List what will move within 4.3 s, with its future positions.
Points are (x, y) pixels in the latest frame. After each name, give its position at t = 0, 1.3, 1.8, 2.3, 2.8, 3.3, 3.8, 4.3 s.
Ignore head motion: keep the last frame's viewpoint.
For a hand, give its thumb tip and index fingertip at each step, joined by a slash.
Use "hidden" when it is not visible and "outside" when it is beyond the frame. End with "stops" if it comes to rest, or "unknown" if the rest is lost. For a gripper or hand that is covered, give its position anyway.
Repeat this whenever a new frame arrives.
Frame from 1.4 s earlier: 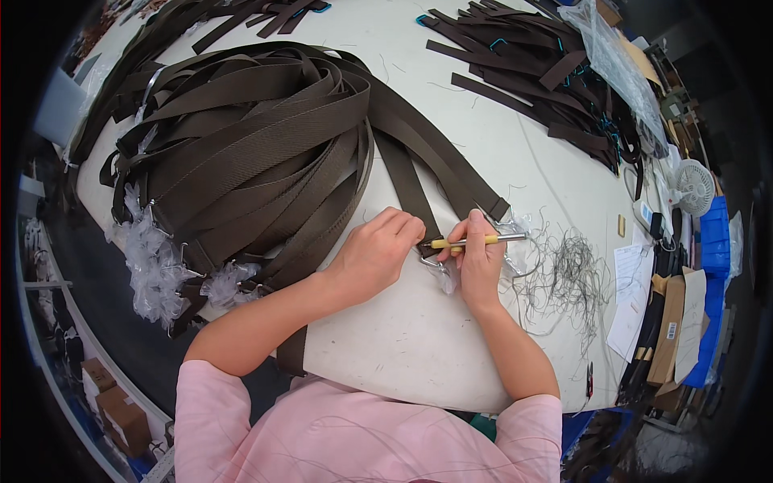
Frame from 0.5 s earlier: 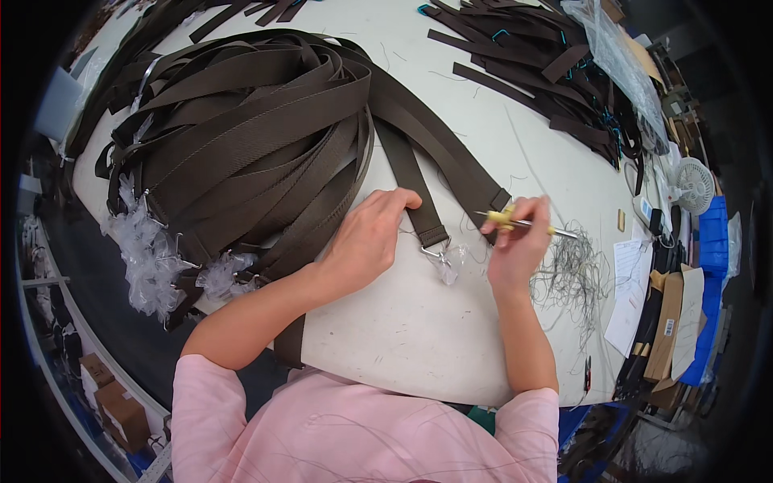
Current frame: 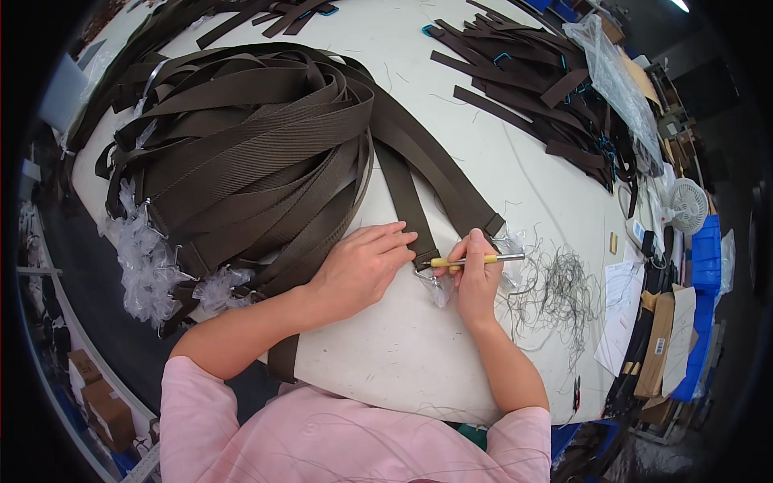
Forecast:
yellow and silver thread-picking awl: (473, 260) (472, 258) (472, 259) (497, 248) (487, 249) (486, 250) (505, 246) (477, 291)
brown webbing strap with metal hook: (403, 199) (404, 200) (405, 200) (403, 190) (400, 190) (402, 192) (399, 187) (384, 163)
left hand: (395, 265)/(406, 256) (395, 262)/(406, 255) (395, 261)/(408, 254) (419, 256)/(419, 248) (420, 250)/(420, 247) (420, 249)/(420, 245) (385, 240)/(431, 228) (387, 212)/(410, 211)
right hand: (476, 231)/(454, 258) (473, 229)/(453, 259) (473, 229)/(453, 259) (503, 219)/(478, 247) (486, 223)/(465, 248) (484, 222)/(464, 247) (506, 227)/(489, 226) (463, 286)/(462, 278)

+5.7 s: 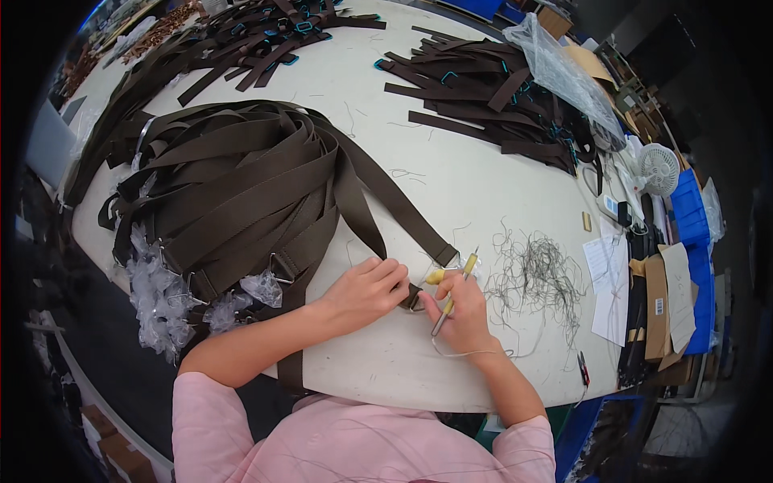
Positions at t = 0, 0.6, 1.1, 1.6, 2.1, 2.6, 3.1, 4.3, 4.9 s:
yellow and silver thread-picking awl: (454, 296) (460, 301) (437, 269) (458, 266) (453, 275) (446, 274) (455, 270) stops
left hand: (389, 293)/(397, 288) (385, 280)/(401, 265) (396, 299)/(402, 273) (406, 281)/(399, 282) (403, 275)/(401, 275) (403, 274)/(403, 272) (397, 270)/(399, 265) (397, 283)/(391, 279) (394, 281)/(396, 274)
right hand: (423, 298)/(439, 290) (430, 300)/(444, 295) (438, 286)/(432, 278) (430, 262)/(440, 256) (447, 247)/(433, 283) (437, 249)/(426, 284) (453, 243)/(437, 277) (459, 238)/(441, 273) (454, 241)/(439, 271)

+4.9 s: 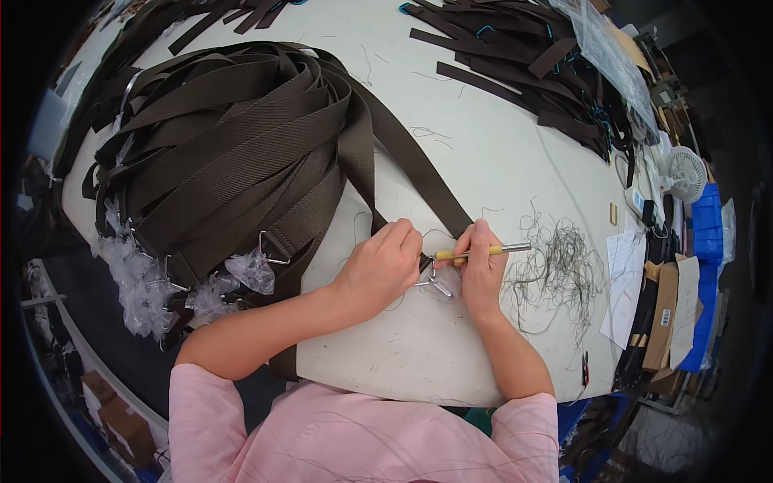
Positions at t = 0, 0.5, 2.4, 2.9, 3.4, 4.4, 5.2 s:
yellow and silver thread-picking awl: (479, 251) (479, 251) (480, 250) (480, 250) (463, 261) (458, 261) (478, 244)
left hand: (407, 258)/(410, 252) (408, 257)/(409, 252) (407, 256)/(410, 253) (406, 256)/(406, 254) (403, 259)/(393, 258) (403, 257)/(394, 256) (405, 246)/(417, 240)
right hand: (482, 222)/(460, 253) (480, 222)/(458, 252) (490, 218)/(464, 251) (488, 219)/(463, 251) (462, 229)/(443, 264) (455, 229)/(438, 262) (488, 214)/(461, 249)

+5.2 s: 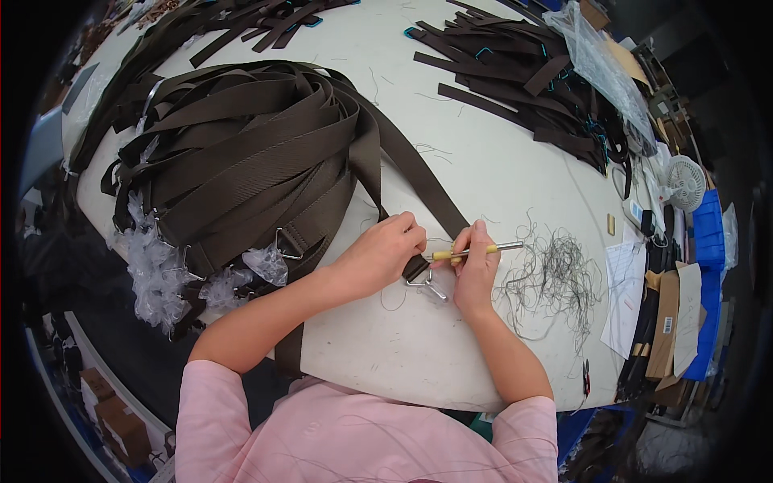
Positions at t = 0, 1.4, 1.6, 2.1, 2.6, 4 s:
yellow and silver thread-picking awl: (475, 250) (472, 250) (470, 251) (465, 284) (458, 291) (462, 271)
brown webbing strap with metal hook: (368, 174) (369, 178) (369, 178) (364, 173) (370, 179) (387, 194)
left hand: (406, 253)/(417, 247) (408, 250)/(414, 246) (402, 249)/(413, 243) (382, 253)/(402, 247) (408, 270)/(409, 256) (396, 274)/(402, 268)
right hand: (483, 222)/(459, 256) (477, 221)/(456, 251) (475, 221)/(455, 250) (441, 280)/(446, 264) (427, 292)/(442, 284) (470, 241)/(444, 274)

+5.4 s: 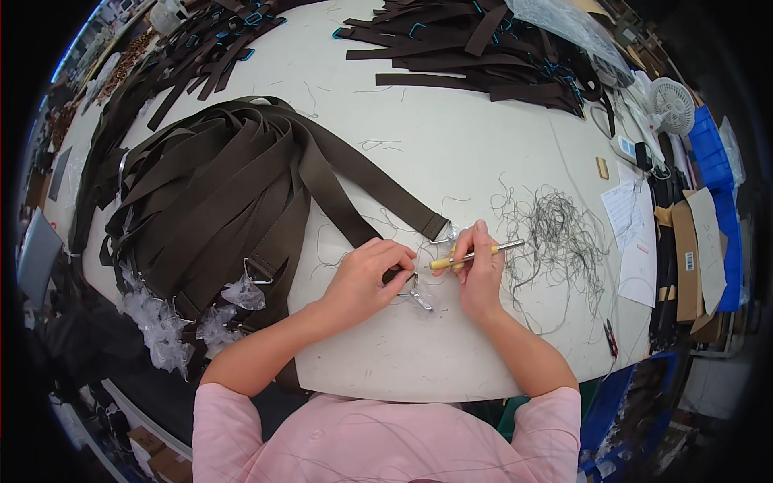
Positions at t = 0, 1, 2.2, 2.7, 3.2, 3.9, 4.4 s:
yellow and silver thread-picking awl: (475, 255) (459, 258) (449, 264) (445, 266) (470, 251) (460, 253) (459, 253)
left hand: (403, 275)/(404, 271) (396, 273)/(398, 270) (383, 282)/(394, 261) (382, 281)/(394, 261) (387, 280)/(394, 261) (395, 286)/(392, 262) unknown
right hand: (482, 221)/(460, 260) (456, 228)/(437, 261) (450, 230)/(435, 269) (446, 232)/(430, 273) (473, 218)/(458, 257) (457, 222)/(442, 256) (457, 222)/(442, 256)

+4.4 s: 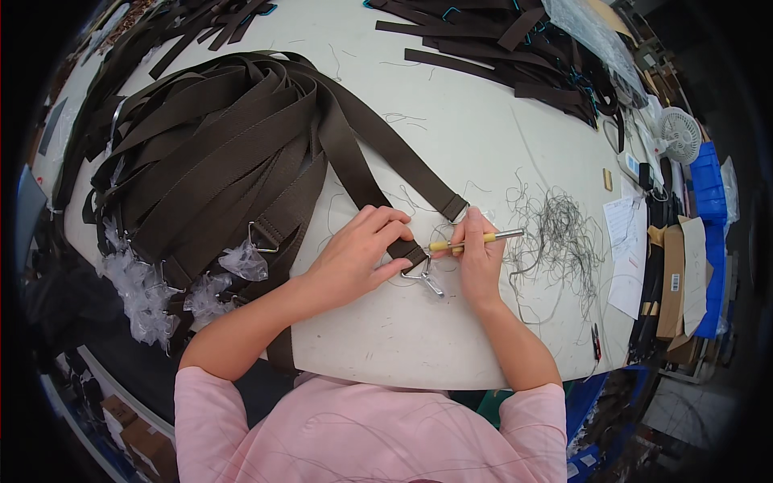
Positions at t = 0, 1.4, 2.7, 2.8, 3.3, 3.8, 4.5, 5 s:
yellow and silver thread-picking awl: (473, 240) (483, 242) (485, 240) (487, 240) (486, 240) (497, 238) (486, 234) (479, 238)
brown webbing strap with metal hook: hidden (369, 168) (386, 169) (387, 169) (394, 171) stops
right hand: (476, 209)/(455, 241) (495, 208)/(473, 243) (498, 205)/(473, 242) (500, 205)/(475, 241) (500, 206)/(477, 242) (512, 203)/(488, 239) (499, 200)/(479, 239) (488, 203)/(467, 241)

